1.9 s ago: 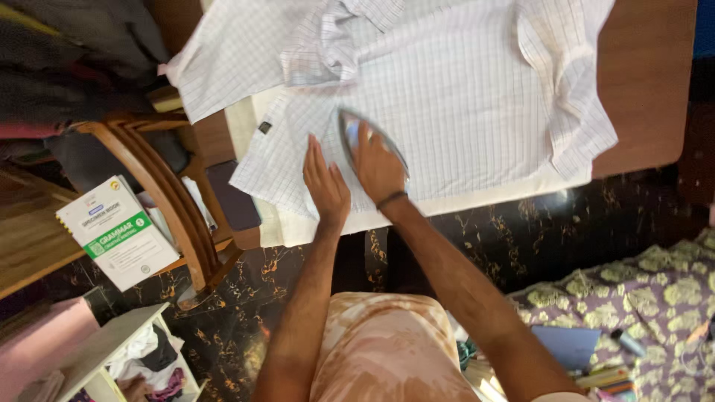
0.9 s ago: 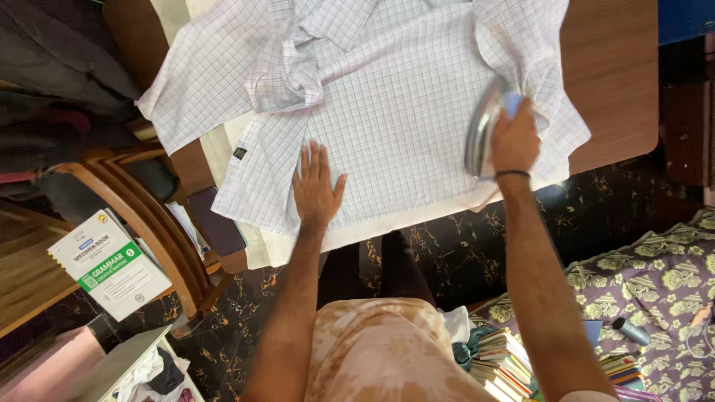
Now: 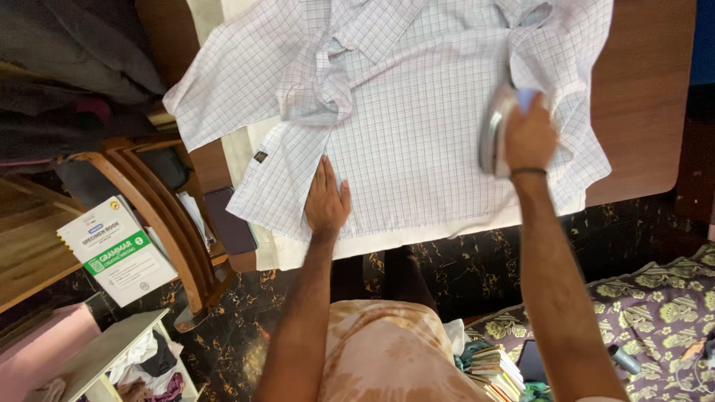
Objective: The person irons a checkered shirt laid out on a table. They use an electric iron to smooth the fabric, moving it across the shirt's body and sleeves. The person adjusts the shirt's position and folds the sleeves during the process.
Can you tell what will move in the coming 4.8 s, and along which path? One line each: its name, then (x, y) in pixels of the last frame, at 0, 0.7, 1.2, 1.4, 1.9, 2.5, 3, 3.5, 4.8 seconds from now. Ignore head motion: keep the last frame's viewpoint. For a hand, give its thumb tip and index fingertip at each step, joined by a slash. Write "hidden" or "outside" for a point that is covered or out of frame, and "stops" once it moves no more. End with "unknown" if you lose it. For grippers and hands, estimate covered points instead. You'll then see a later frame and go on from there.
white and blue electric iron: (505, 130) (356, 165) (351, 160) (447, 136) (398, 210) (457, 198) (423, 210) (395, 215) (471, 190)
left hand: (345, 181)/(324, 159) (316, 181)/(304, 164) (311, 181)/(296, 169) (315, 181)/(300, 167) (313, 183)/(297, 166) (308, 185)/(297, 167) (306, 189)/(296, 168) (324, 185)/(303, 164) (332, 185)/(316, 162)
right hand: (514, 107)/(537, 88) (340, 154)/(354, 137) (337, 153)/(346, 134) (448, 124)/(464, 120) (395, 215)/(387, 200) (450, 222)/(447, 204) (411, 231)/(410, 216) (403, 222)/(376, 210) (463, 181)/(470, 171)

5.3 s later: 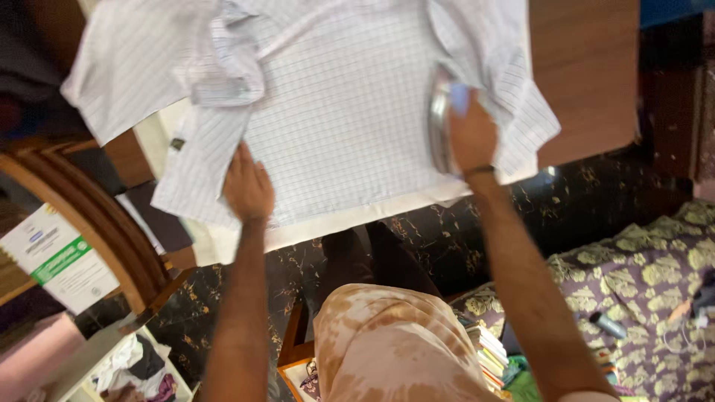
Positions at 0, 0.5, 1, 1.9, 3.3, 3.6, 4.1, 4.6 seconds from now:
white and blue electric iron: (451, 121) (324, 145) (257, 149) (327, 120) (342, 194) (428, 173) (356, 117) (436, 146)
left hand: (258, 161)/(240, 140) (239, 166)/(226, 147) (222, 187)/(209, 155) (262, 164)/(232, 140) (256, 163)/(239, 142) stops
right hand: (443, 109)/(460, 97) (309, 146)/(320, 123) (239, 144)/(251, 117) (322, 124)/(340, 97) (331, 215)/(311, 213) (424, 202)/(408, 184) (343, 113)/(334, 99) (430, 137)/(447, 124)

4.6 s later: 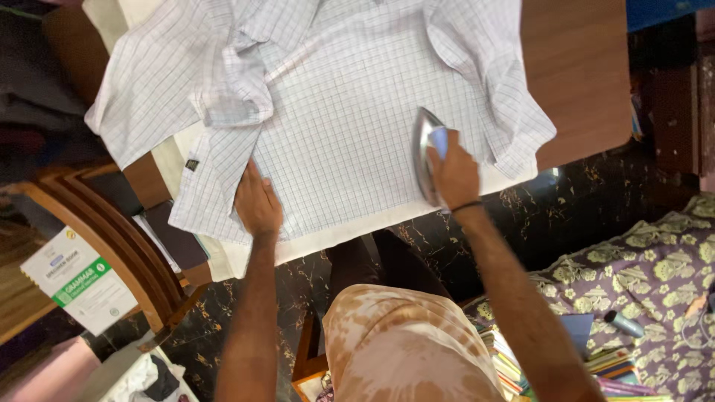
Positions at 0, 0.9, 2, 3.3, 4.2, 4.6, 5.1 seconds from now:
white and blue electric iron: (437, 155) (522, 214) (632, 101) (628, 107) stops
left hand: (266, 179)/(250, 160) (274, 169)/(257, 147) (421, 206)/(406, 177) (418, 209)/(408, 178) (342, 229)/(330, 198) (235, 236)/(183, 255) (195, 216)/(181, 222)
right hand: (430, 147)/(446, 134) (523, 212)/(540, 207) (609, 116)/(644, 110) (484, 149)/(488, 152) (502, 187)/(501, 193) (472, 209)/(478, 207) (490, 205)/(493, 202)

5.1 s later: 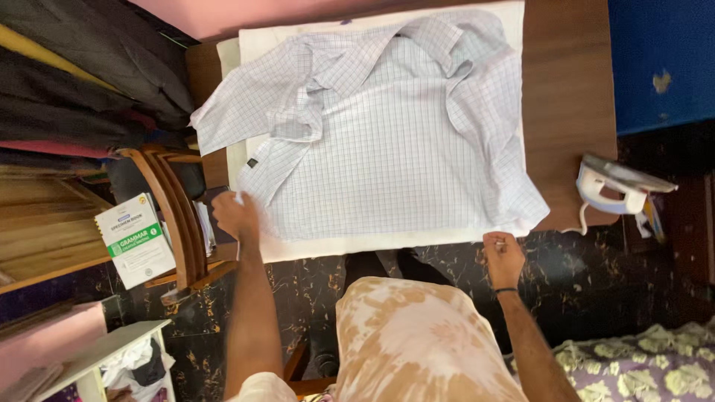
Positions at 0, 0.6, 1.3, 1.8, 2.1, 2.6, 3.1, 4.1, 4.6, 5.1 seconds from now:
white checkered shirt: (380, 134) (396, 129) (395, 122) (397, 127) (392, 122) (402, 121) (394, 124) (389, 116) (387, 116) (390, 121)
left hand: (244, 192)/(233, 194) (341, 170)/(339, 171) (342, 37)/(337, 48) (356, 94)/(351, 79) (284, 157)/(279, 152) (306, 138)/(294, 134) (380, 185)/(372, 158) (460, 149)/(455, 125) (428, 83)/(421, 84) (468, 116)/(469, 102)
right hand: (487, 237)/(491, 236) (384, 221)/(397, 210) (401, 210)/(411, 211) (404, 215)/(419, 207) (360, 232)/(353, 219) (321, 236)/(309, 232) (499, 206)/(513, 197) (446, 211)/(448, 207) (416, 216)/(410, 201) (496, 188)/(507, 186)

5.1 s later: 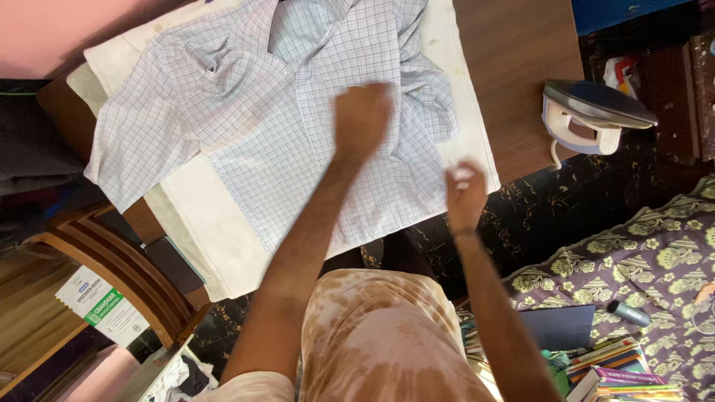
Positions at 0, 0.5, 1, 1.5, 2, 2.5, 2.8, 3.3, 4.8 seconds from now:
left hand: (388, 101)/(384, 83) (397, 105)/(400, 90) (375, 82)/(377, 85) (371, 90)/(369, 87) (406, 49)/(407, 44) (399, 79)/(399, 80) (402, 74)/(401, 73) (442, 67)/(443, 59) (286, 52)/(274, 51)
right hand: (446, 169)/(459, 161) (482, 115)/(489, 113) (427, 184)/(437, 184) (439, 180)/(447, 179) (439, 175)/(451, 178) (442, 182)/(459, 177) (451, 177)/(458, 180) (445, 184)/(462, 190) (362, 241)/(358, 234)

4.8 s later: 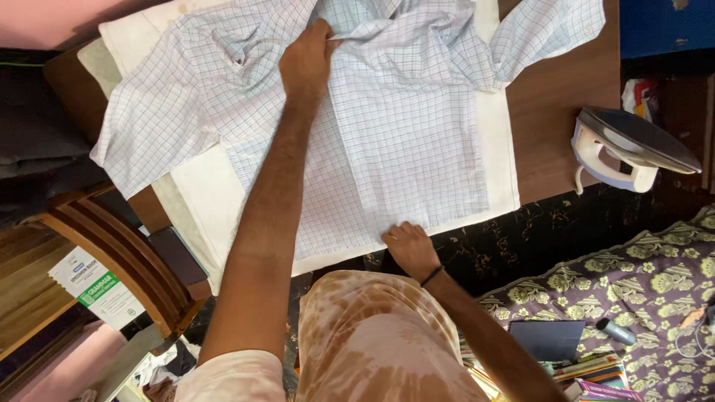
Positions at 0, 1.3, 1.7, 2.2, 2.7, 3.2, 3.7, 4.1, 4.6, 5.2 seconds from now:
left hand: (338, 39)/(326, 36) (394, 206)/(376, 177) (293, 243)/(267, 243) (286, 255)/(284, 252) (262, 260)/(253, 251) (226, 144)/(225, 146) (223, 135)/(220, 142) (288, 207)/(269, 188) (268, 220)/(246, 212) (255, 177)/(220, 183)
right hand: (390, 242)/(386, 235) (424, 184)/(444, 148) (412, 209)/(418, 175) (370, 248)/(360, 234) (355, 249)/(351, 244) (291, 262)/(283, 254) (288, 263)/(284, 258) (315, 249)/(303, 228) (351, 237)/(347, 217) (360, 236)/(358, 215)

